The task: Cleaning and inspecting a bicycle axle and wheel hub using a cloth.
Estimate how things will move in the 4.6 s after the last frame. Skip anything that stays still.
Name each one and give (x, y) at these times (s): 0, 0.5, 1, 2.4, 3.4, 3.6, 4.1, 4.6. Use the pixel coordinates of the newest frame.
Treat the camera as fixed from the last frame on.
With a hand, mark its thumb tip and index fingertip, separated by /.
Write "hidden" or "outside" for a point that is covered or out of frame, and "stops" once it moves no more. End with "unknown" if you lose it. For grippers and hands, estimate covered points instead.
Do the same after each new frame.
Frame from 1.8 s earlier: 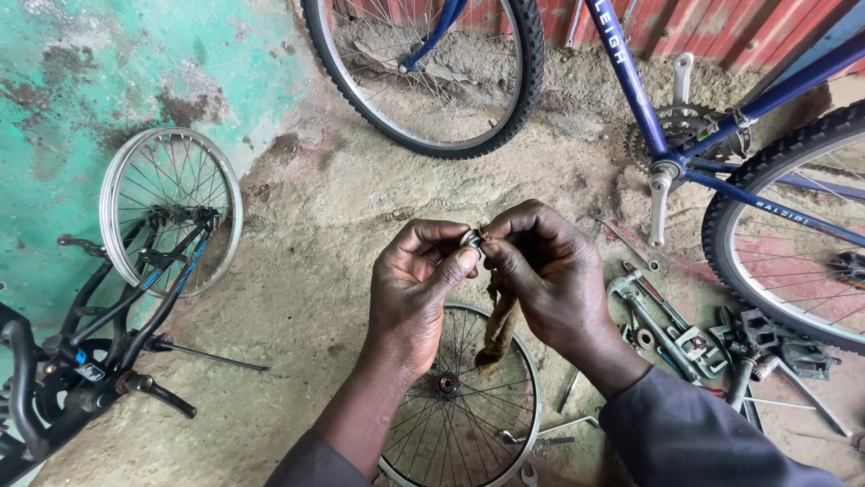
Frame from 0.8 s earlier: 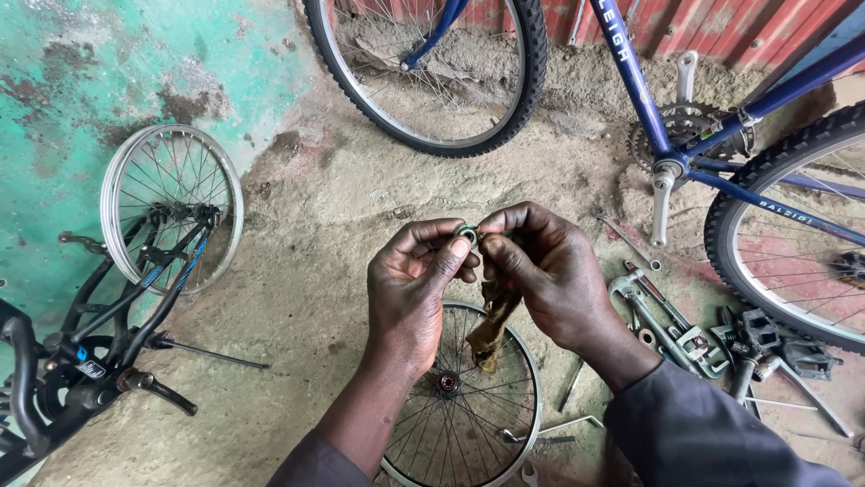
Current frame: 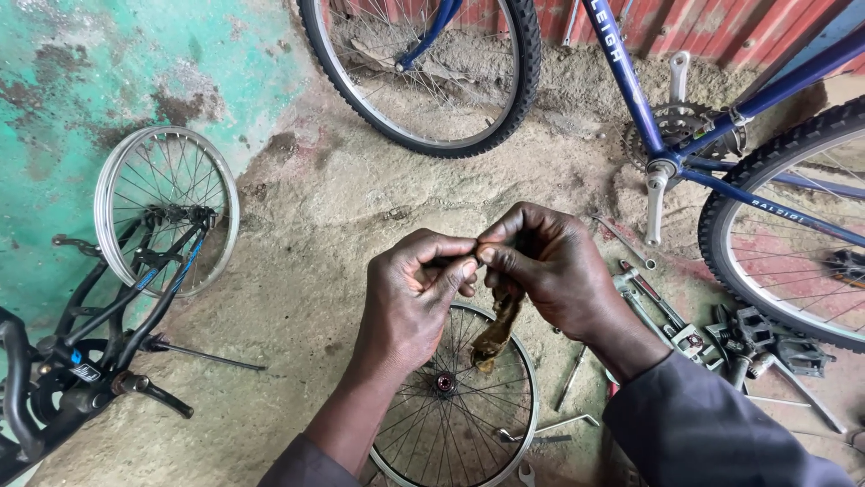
dirty brown cloth: (500, 319) (484, 309) (488, 318) (491, 313) (499, 317) (502, 319) (510, 331) (520, 331)
small round metal hub bearing: (474, 252) (463, 234) (466, 240) (470, 247) (474, 256) (474, 250) stops
left hand: (474, 262)/(479, 246) (464, 245)/(450, 220) (469, 248)/(464, 232) (478, 258)/(469, 244) (466, 267)/(466, 255) (466, 260)/(468, 243) (463, 261)/(455, 242) (467, 260)/(458, 246)
right hand: (477, 255)/(486, 249) (476, 240)/(478, 232) (474, 241)/(478, 240) (478, 246)/(478, 239) (471, 270)/(477, 247) (473, 262)/(477, 242) (473, 258)/(485, 247) (479, 269)/(489, 273)

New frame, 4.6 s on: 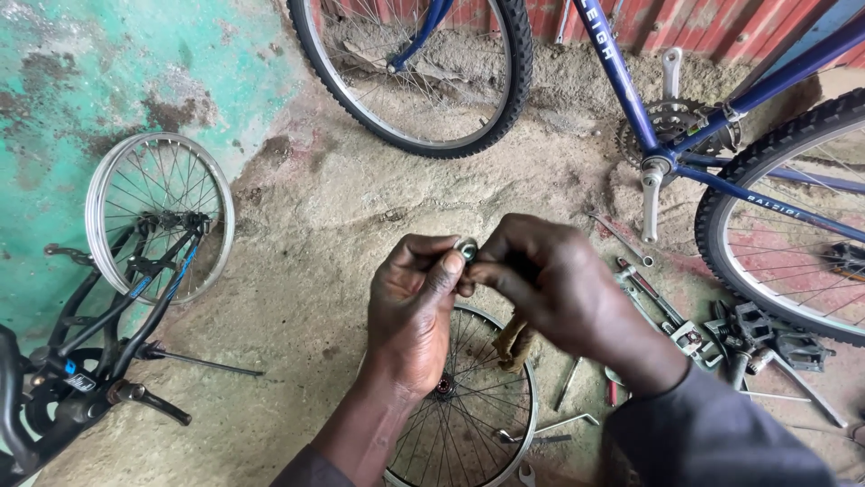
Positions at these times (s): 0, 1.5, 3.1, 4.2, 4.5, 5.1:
dirty brown cloth: (514, 335) (765, 264) (636, 311) (687, 308) stops
small round metal hub bearing: (466, 250) (488, 329) hidden hidden hidden (598, 364)
left hand: (459, 264)/(450, 250) (492, 338)/(502, 331) (536, 389)/(540, 397) (565, 347)/(549, 338) (560, 365)/(546, 349) (456, 414)/(425, 355)
right hand: (471, 273)/(481, 277) outside (636, 330)/(633, 311) (580, 365)/(566, 339) (560, 370)/(551, 356) (603, 370)/(590, 365)

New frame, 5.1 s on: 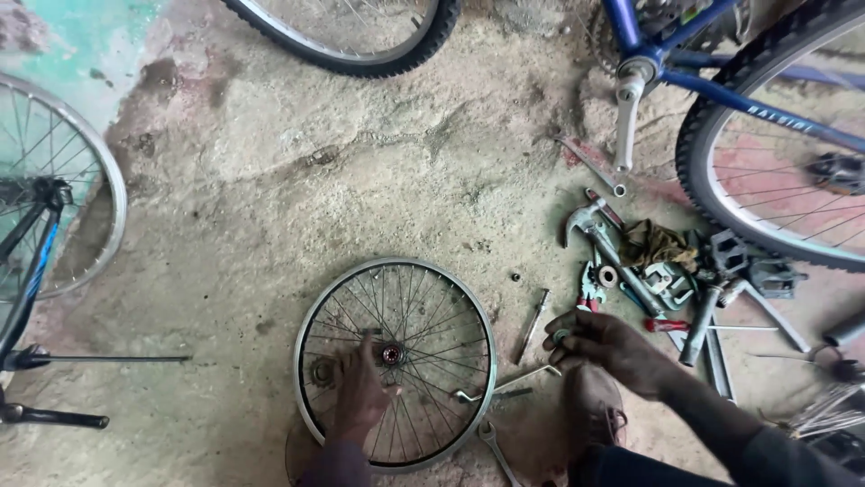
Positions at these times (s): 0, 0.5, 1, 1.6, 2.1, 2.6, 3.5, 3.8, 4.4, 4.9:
small round metal hub bearing: (560, 335) (796, 125) (517, 149) (375, 253) (261, 337) (273, 316) (294, 282) (275, 283) (264, 297) (248, 300)
black and silver spoked wheel without tire: (392, 356) (361, 268) (261, 270) (292, 241) (283, 259) (297, 219) (298, 231) (324, 234) (318, 244) (319, 245)
left hand: (405, 390)/(365, 329) (349, 314)/(321, 262) (178, 352)/(209, 324) (142, 254)/(258, 280) (154, 308)/(205, 325) (170, 294)/(216, 241) (226, 295)/(191, 273) (266, 300)/(238, 273) (263, 317)/(247, 318) (259, 315)/(240, 319)
right hand: (565, 343)/(550, 335) outside/(771, 100) (561, 162)/(514, 116) (486, 168)/(448, 184) (246, 338)/(319, 342) (518, 162)/(500, 156) (298, 317)/(288, 250) (277, 312)/(271, 273) (258, 321)/(261, 276) (257, 312)/(262, 278)

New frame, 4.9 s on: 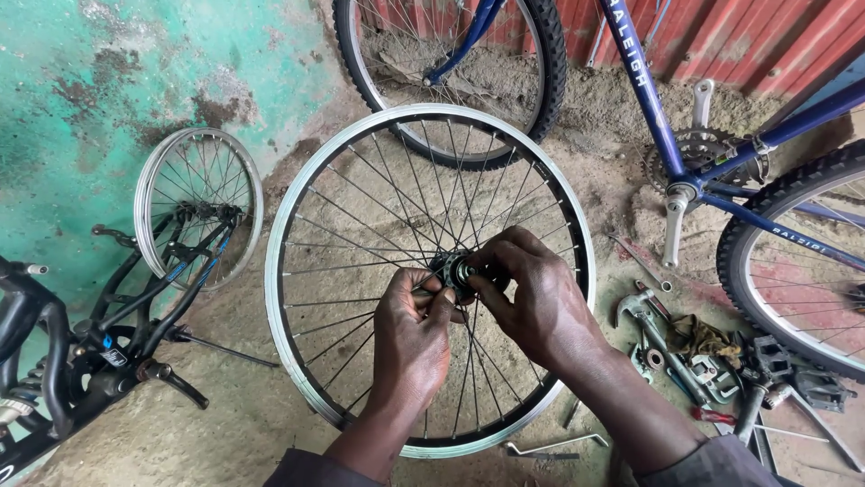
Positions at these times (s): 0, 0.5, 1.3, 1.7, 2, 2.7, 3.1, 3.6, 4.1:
small round metal hub bearing: (464, 272) (466, 271) (469, 266) (465, 270) (468, 275) (470, 277) (482, 289) (491, 299) (528, 323)
black and silver spoked wheel without tire: (450, 272) (451, 270) (440, 257) (439, 259) (440, 259) (447, 271) (456, 272) (490, 301) (528, 323)
left hand: (449, 290)/(442, 289) (449, 289)/(442, 289) (450, 294)/(441, 279) (446, 288)/(435, 280) (454, 289)/(435, 293) (460, 294)/(438, 299) (466, 290)/(447, 305) (476, 287)/(477, 308) (517, 315)/(523, 336)
right hand: (470, 277)/(471, 263) (470, 279)/(472, 264) (474, 279)/(483, 278) (471, 284)/(481, 282) (467, 286)/(477, 288) (474, 281)/(488, 287) (484, 292)/(490, 291) outside (712, 336)/(715, 344)

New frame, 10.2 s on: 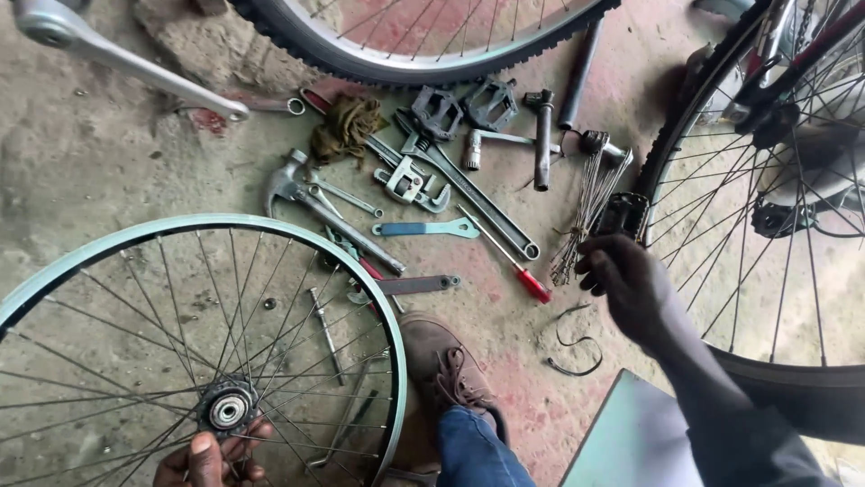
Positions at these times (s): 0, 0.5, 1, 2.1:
small round metal hub bearing: (230, 409) (286, 362) (278, 383) (219, 411)
black and silver spoked wheel without tire: (227, 406) (286, 362) (276, 383) (216, 413)
left hand: (204, 429)/(253, 430) (259, 381)/(271, 396) (256, 396)/(295, 410) (193, 436)/(208, 444)
right hand: (597, 253)/(580, 250) (490, 297)/(499, 305) (541, 341)/(568, 373) (331, 213)/(339, 167)

